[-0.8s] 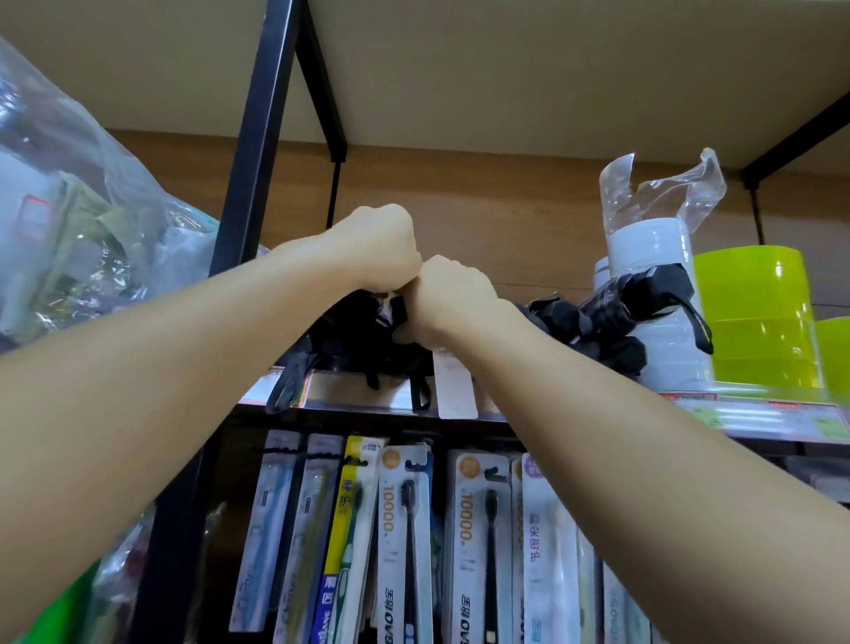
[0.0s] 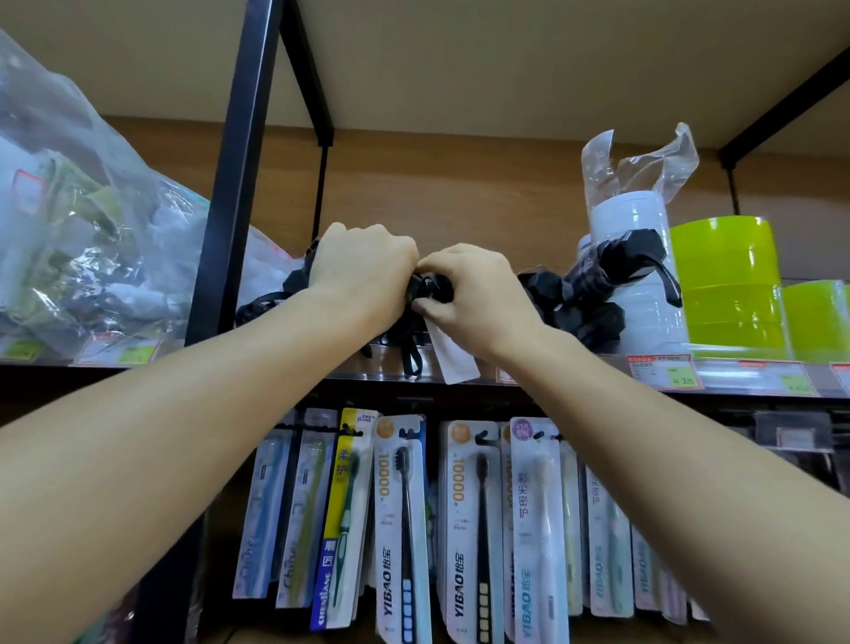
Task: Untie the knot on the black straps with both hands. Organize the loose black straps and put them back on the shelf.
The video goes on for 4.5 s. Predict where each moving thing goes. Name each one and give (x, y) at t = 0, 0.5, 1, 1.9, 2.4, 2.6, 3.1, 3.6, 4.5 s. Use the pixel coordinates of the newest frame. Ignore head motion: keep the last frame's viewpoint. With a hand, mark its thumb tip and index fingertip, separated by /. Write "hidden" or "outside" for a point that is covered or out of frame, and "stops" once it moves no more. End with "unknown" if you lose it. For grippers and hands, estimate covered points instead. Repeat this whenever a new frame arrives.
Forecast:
black folded umbrella with white tag: (428, 285) (467, 279) (459, 287) (442, 288) stops
dark folded umbrella with black strap: (303, 275) (303, 275) (303, 275) (329, 272) (341, 276) stops
plaid folded umbrella with black handle: (622, 259) (622, 259) (622, 259) (622, 259) (622, 259) (622, 259) (622, 259) (615, 253) (595, 251)
left hand: (398, 278)/(399, 277) (461, 282)/(462, 274) (455, 292)/(450, 289) (336, 274)/(343, 253) (341, 277)/(343, 254) (341, 277)/(338, 250) (489, 243)/(509, 226) (611, 237)/(590, 233) (625, 230)/(610, 243)
right hand: (421, 295)/(412, 272) (477, 280)/(470, 279) (469, 288)/(464, 292) (350, 263)/(348, 282) (366, 278)/(357, 290) (360, 277)/(356, 292) (514, 236)/(489, 238) (688, 250)/(682, 233) (626, 235)/(610, 233)

